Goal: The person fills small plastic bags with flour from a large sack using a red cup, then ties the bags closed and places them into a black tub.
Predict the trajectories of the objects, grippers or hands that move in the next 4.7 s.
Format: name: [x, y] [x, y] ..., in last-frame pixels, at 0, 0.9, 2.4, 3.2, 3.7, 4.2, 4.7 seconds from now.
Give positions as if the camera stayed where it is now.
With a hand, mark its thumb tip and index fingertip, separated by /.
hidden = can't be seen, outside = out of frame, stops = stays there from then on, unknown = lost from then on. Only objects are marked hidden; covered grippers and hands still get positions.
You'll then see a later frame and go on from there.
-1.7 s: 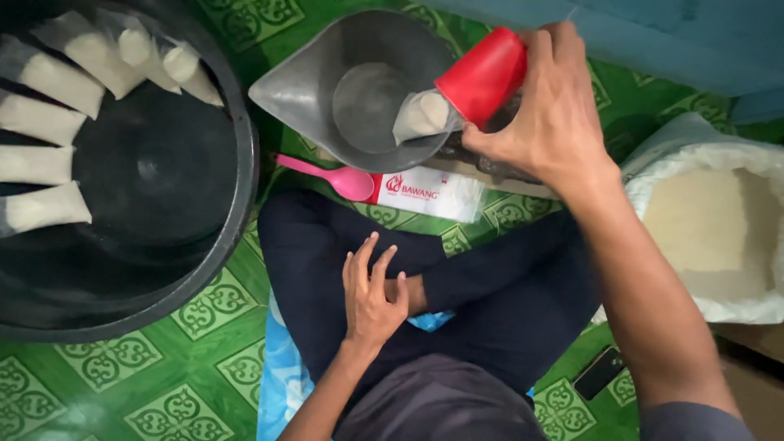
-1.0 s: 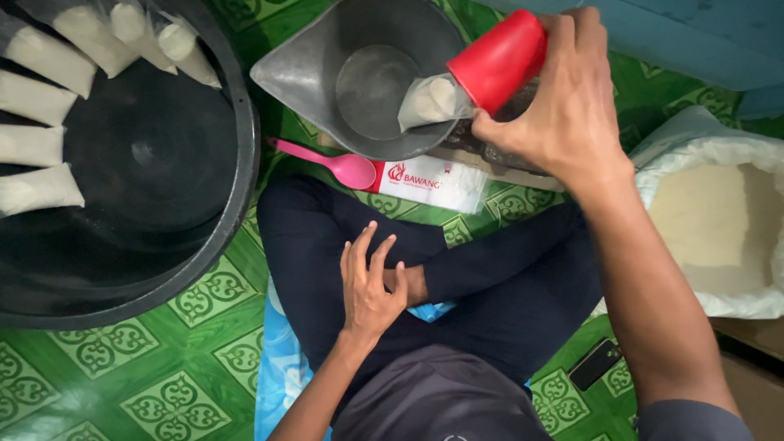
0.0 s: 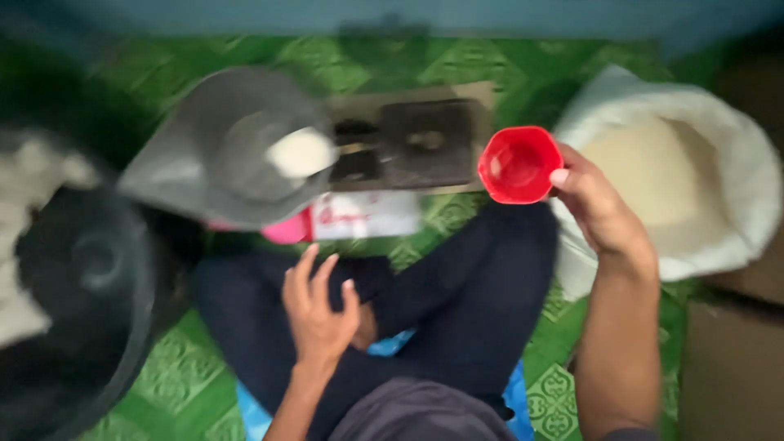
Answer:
red plastic cup: [519, 165] [605, 186] [599, 195] stops
small plastic bag of flour: [301, 153] [301, 153] [308, 147] [136, 351] outside [174, 401] outside
left hand: [344, 283]/[333, 258] [376, 277]/[368, 251] [291, 173]/[295, 172] [86, 366]/[76, 389] outside outside/[156, 383] outside
right hand: [554, 177]/[523, 151] [619, 182]/[648, 156] [320, 125]/[319, 121] [147, 332]/[128, 338] outside outside/[20, 429] outside/[187, 411]

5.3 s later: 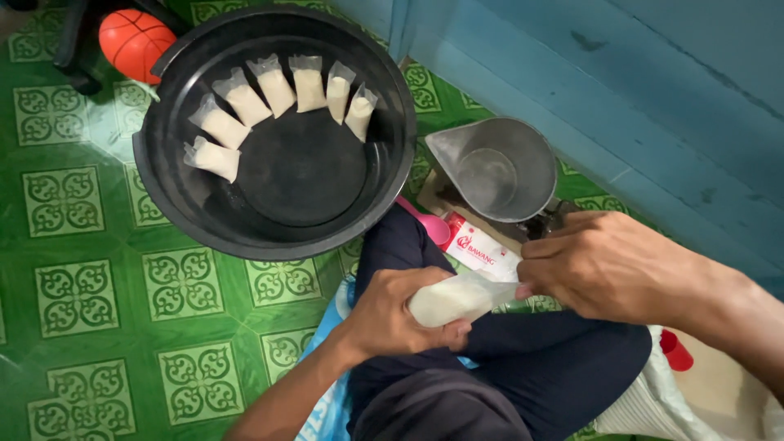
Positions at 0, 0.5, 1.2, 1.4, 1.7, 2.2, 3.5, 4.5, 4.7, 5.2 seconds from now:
small plastic bag of flour: [453, 299] [479, 283] [445, 273] [459, 266] [444, 275] [463, 295] [444, 289] [400, 268] [411, 264] hidden
left hand: [466, 329]/[458, 288] [486, 330]/[483, 274] [478, 301]/[467, 246] [476, 291]/[466, 258] [468, 304]/[456, 279] [475, 321]/[454, 306] [463, 315]/[450, 298] [413, 283]/[407, 245] [396, 274]/[395, 239] [396, 263]/[391, 266]
right hand: [520, 293]/[540, 288] [509, 266]/[488, 275] [472, 262]/[472, 262] [493, 292]/[482, 229] [487, 281]/[496, 275] [522, 292]/[535, 289] [483, 334]/[472, 273] [419, 264]/[413, 261] [420, 261]/[415, 260] [412, 274]/[406, 240]

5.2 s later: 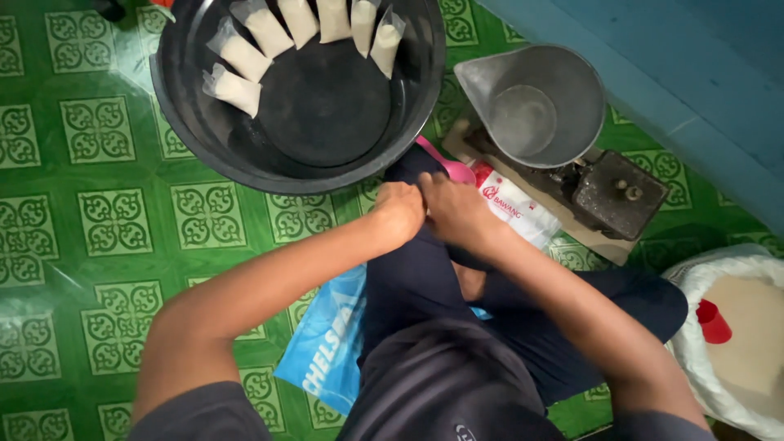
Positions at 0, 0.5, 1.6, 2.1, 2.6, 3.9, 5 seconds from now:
small plastic bag of flour: hidden hidden [434, 241] [438, 219] [559, 298] [412, 209] [415, 209]
left hand: [415, 210]/[411, 213] [408, 202]/[408, 209] [421, 235]/[406, 254] [443, 212]/[431, 213] [516, 314]/[506, 313] [409, 212]/[400, 221] [409, 216]/[411, 211]
right hand: [431, 221]/[427, 184] [444, 214]/[440, 210] [454, 238]/[471, 248] [449, 245]/[457, 252] [520, 238]/[498, 258] [424, 208]/[426, 215] [424, 196]/[425, 193]

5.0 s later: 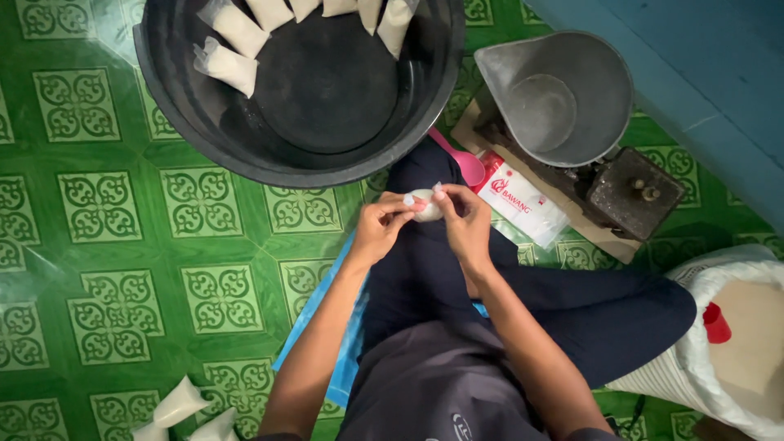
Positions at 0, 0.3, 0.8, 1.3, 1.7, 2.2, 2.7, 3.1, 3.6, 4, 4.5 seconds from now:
left hand: [419, 212]/[421, 207] [417, 196]/[409, 182] [429, 205]/[415, 199] [427, 199]/[414, 192] [427, 206]/[426, 199] [402, 182]/[403, 190] [421, 197]/[419, 192] [418, 192]/[418, 203] [407, 188]/[408, 204] [426, 201]/[418, 201] [425, 201]/[415, 195]
right hand: [436, 192]/[437, 188] [432, 197]/[436, 186] [423, 202]/[427, 195] [444, 206]/[437, 207] [434, 213]/[428, 210] [440, 208]/[447, 216] [434, 212]/[433, 202] [429, 208]/[435, 207] [441, 217]/[442, 217] [431, 198]/[441, 212] [427, 201]/[437, 188]

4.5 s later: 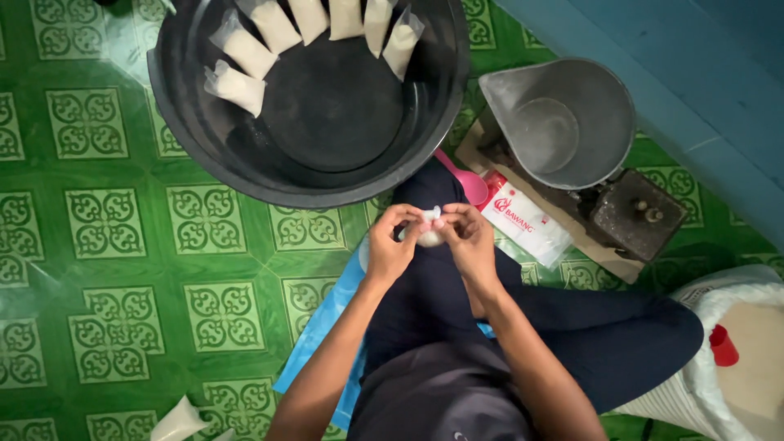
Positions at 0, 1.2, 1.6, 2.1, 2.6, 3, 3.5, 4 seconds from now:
small plastic bag of flour: [430, 229] [430, 227] [433, 223] [429, 227] [428, 235] [425, 232] [425, 228] [445, 239]
left hand: [431, 221]/[421, 216] [429, 218]/[424, 204] [428, 221]/[432, 213] [433, 229]/[429, 223] [428, 230]/[427, 224] [414, 219]/[417, 219] [415, 207]/[410, 211] [449, 253]/[450, 226]
right hand: [433, 221]/[442, 208] [443, 224]/[439, 227] [434, 232]/[446, 238] [435, 229]/[438, 230] [436, 225]/[439, 230] [442, 228]/[440, 235] [451, 232]/[443, 239] [464, 228]/[421, 258]

